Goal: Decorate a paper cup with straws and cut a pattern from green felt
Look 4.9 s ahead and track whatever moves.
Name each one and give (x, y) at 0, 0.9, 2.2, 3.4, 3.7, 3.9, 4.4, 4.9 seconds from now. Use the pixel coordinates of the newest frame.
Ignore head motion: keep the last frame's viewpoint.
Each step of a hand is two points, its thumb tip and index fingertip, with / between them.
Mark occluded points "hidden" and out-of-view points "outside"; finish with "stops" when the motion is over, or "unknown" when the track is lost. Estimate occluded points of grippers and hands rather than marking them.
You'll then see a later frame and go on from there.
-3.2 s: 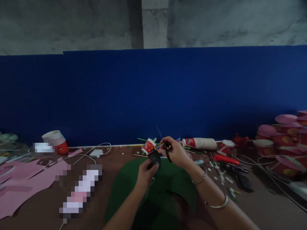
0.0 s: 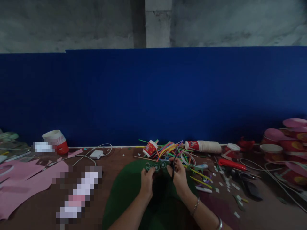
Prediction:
black scissors: (174, 165) (161, 175) stops
small green felt strip with circle patterns: (156, 166) (153, 159) (156, 161) (155, 160) (154, 159) (154, 159) (156, 163) (156, 163)
left hand: (155, 167)/(154, 167) (150, 161)/(152, 166) (157, 164)/(156, 170) (155, 162)/(155, 167) (154, 162)/(155, 167) (155, 162)/(155, 168) stops
right hand: (166, 166)/(169, 161) (154, 181)/(155, 179) (155, 177)/(159, 178) (155, 177)/(159, 180) (156, 179)/(159, 181) (154, 179)/(158, 181) (155, 177)/(158, 178) (155, 178)/(159, 178)

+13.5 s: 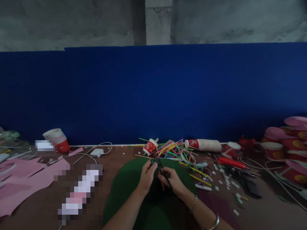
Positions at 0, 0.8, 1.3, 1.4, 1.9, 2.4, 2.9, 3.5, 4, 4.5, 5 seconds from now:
right hand: (156, 177)/(159, 178) (156, 177)/(159, 178) (157, 176)/(160, 178) (157, 176)/(160, 178) (156, 177)/(159, 177) (155, 176)/(158, 178) (157, 174)/(159, 166) stops

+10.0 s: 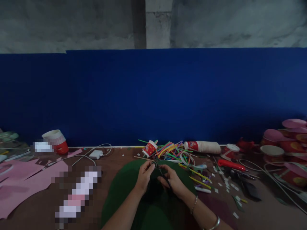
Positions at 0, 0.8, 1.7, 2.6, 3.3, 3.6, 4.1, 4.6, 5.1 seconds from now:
black scissors: (162, 174) (163, 176) (167, 175) (158, 172) (171, 179) (174, 160) (174, 163) (172, 162) (171, 170)
small green felt strip with circle patterns: (154, 165) (153, 168) (152, 166) (145, 170) (145, 174) (145, 174) (153, 168) (149, 170) (159, 160)
left hand: (155, 165)/(156, 167) (155, 166)/(153, 170) (153, 164)/(151, 170) (141, 163)/(141, 161) (140, 161)/(141, 160) (142, 160)/(141, 159) (151, 167)/(151, 165) (145, 169)/(149, 164) (154, 161)/(153, 167)
right hand: (156, 178)/(158, 169) (157, 180)/(158, 174) (160, 173)/(160, 170) (159, 179)/(155, 169) (172, 185)/(165, 178) (170, 164)/(170, 156) (170, 167)/(169, 160) (170, 167)/(167, 157) (168, 166)/(168, 156)

